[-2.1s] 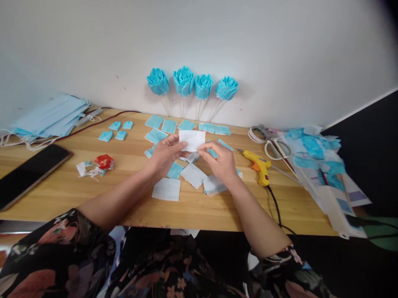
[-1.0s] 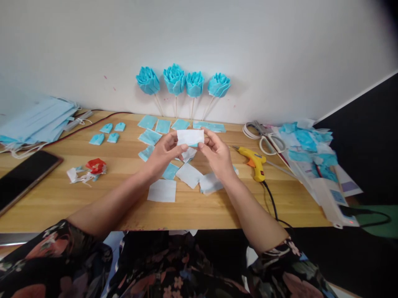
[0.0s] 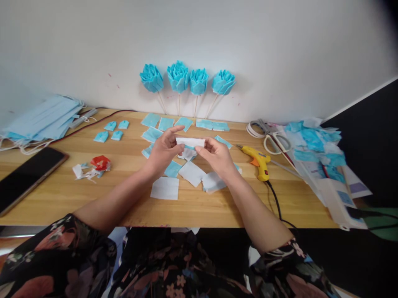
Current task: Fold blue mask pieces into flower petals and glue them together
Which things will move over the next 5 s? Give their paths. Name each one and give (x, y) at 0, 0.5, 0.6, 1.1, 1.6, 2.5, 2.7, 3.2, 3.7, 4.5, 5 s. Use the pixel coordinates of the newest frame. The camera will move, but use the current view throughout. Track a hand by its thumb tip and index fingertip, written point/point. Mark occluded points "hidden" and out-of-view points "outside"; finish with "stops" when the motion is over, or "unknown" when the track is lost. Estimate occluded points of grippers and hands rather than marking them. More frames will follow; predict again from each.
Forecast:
blue and white mask piece: (190, 142) (195, 136) (192, 137) (197, 153) (188, 141) (190, 138) (190, 139) (190, 139) (193, 141) (196, 144) (195, 151)
left hand: (187, 146)/(185, 128) (194, 145)/(192, 151) (192, 145)/(190, 154) (199, 157)/(193, 165) (187, 143)/(181, 152) (190, 145)/(186, 155) (191, 146)/(188, 156) (194, 147)/(187, 155) (194, 151)/(187, 157) (194, 147)/(190, 157) (196, 153)/(190, 162)
right hand: (195, 147)/(195, 142) (197, 142)/(197, 142) (195, 144)/(195, 144) (195, 147)/(193, 144) (202, 151)/(194, 137) (196, 147)/(194, 148) (197, 145)/(195, 147) (197, 145)/(196, 132) (195, 146)/(190, 138) (196, 144)/(196, 140) (197, 146)/(198, 145)

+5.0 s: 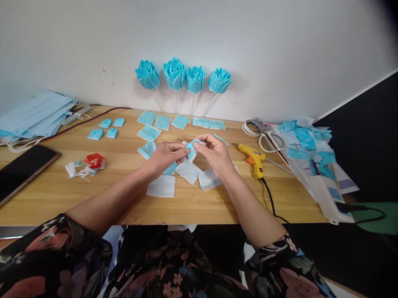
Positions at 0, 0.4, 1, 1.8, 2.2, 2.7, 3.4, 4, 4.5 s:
left hand: (192, 150)/(186, 160) (191, 148)/(186, 159) (192, 147)/(186, 158) (186, 142)/(182, 152) (187, 143)/(184, 152) (187, 143)/(184, 151) (186, 139)/(186, 147) (190, 142)/(188, 150) (186, 140)/(185, 152)
right hand: (193, 143)/(194, 143) (192, 145)/(191, 143) (199, 148)/(190, 147) (199, 136)/(192, 138) (191, 145)/(193, 148) (188, 147)/(192, 151) (195, 145)/(202, 150) (195, 146)/(205, 151) (194, 147)/(204, 152)

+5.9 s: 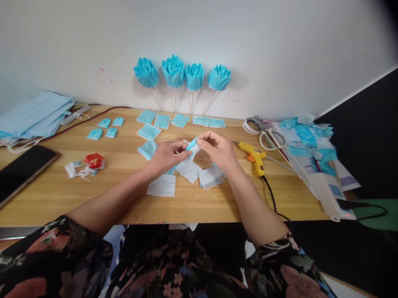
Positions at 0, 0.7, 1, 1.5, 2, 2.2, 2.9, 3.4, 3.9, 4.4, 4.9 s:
blue and white mask piece: (193, 147) (192, 138) (192, 140) (192, 144) (189, 150) (187, 150) (187, 148) (190, 148) (189, 148) (190, 147) (186, 146)
left hand: (193, 153)/(187, 157) (190, 143)/(187, 150) (188, 140)/(186, 150) (189, 142)/(185, 155) (190, 145)/(184, 157) (188, 143)/(185, 154) (184, 147)/(189, 150) (188, 145)/(193, 147) (187, 144)/(192, 148) (189, 145)/(191, 149) (182, 133)/(189, 145)
right hand: (197, 140)/(197, 142) (195, 141)/(193, 128) (190, 147)/(190, 128) (197, 138)/(193, 130) (194, 143)/(192, 143) (194, 145)/(189, 146) (196, 142)/(191, 145) stops

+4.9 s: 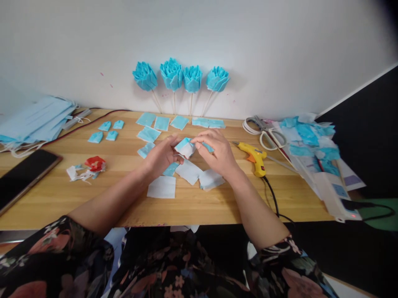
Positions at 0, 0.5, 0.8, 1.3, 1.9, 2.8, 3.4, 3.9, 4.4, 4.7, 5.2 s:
blue and white mask piece: (185, 147) (188, 145) (189, 143) (189, 145) (183, 133) (185, 135) (185, 137) (191, 140) (191, 146) (191, 148) (188, 150)
left hand: (181, 135)/(188, 147) (187, 143)/(188, 147) (187, 142)/(189, 145) (187, 144)/(185, 151) (184, 138)/(185, 142) (186, 140)/(185, 147) (187, 143)/(185, 149) (187, 142)/(186, 148) (191, 148)/(187, 158) (192, 147)/(186, 159) (188, 144)/(183, 156)
right hand: (197, 144)/(190, 144) (207, 135)/(204, 127) (195, 142)/(196, 123) (197, 144)/(196, 123) (192, 147)/(184, 144) (192, 143)/(193, 143) (194, 140)/(189, 132) (190, 147)/(189, 140) (194, 141)/(193, 138) (194, 143)/(194, 142) (197, 146)/(190, 146)

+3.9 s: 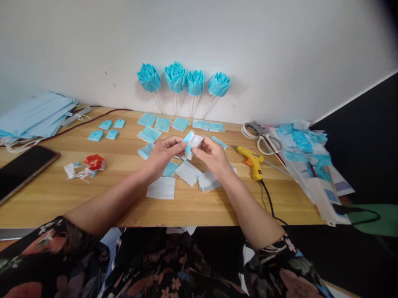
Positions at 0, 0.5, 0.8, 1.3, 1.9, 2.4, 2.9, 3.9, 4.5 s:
blue and white mask piece: (192, 142) (192, 148) (192, 150) (189, 152) (189, 152) (187, 147) (189, 147) stops
left hand: (189, 144)/(187, 150) (192, 149)/(187, 159) (193, 149)/(187, 160) (189, 146)/(184, 157) (191, 146)/(185, 158) (186, 143)/(182, 154) (186, 143)/(182, 155) (187, 140)/(183, 147) (189, 146)/(187, 149)
right hand: (191, 149)/(190, 142) (196, 143)/(194, 140) (195, 145)/(195, 144) (198, 148)/(191, 147) (199, 147)/(190, 147) (197, 141)/(192, 140) (189, 148)/(191, 152) (191, 150)/(194, 153) (192, 149)/(196, 153)

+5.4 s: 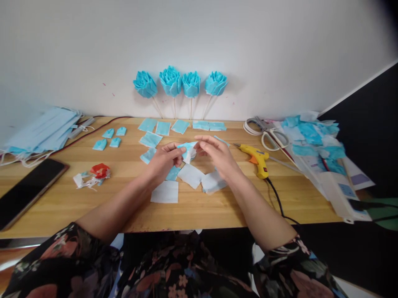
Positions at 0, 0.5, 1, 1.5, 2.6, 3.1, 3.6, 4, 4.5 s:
blue and white mask piece: (188, 150) (185, 148) (183, 144) (181, 141) (181, 141) (182, 142) (183, 144) stops
yellow hot glue gun: (257, 157) (256, 156) (255, 156) (283, 137) (221, 140) (217, 143) stops
left hand: (189, 149)/(182, 154) (186, 147)/(178, 152) (185, 146)/(177, 149) (182, 140)/(173, 148) (179, 137)/(174, 146) (181, 138)/(175, 149) (182, 140)/(176, 151) stops
right hand: (198, 143)/(193, 140) (236, 137)/(231, 129) (255, 165)/(257, 166) (268, 157)/(271, 149) (225, 146)/(212, 150) (219, 148)/(212, 153) (218, 149)/(214, 156) (220, 148)/(217, 158) (218, 150)/(214, 156)

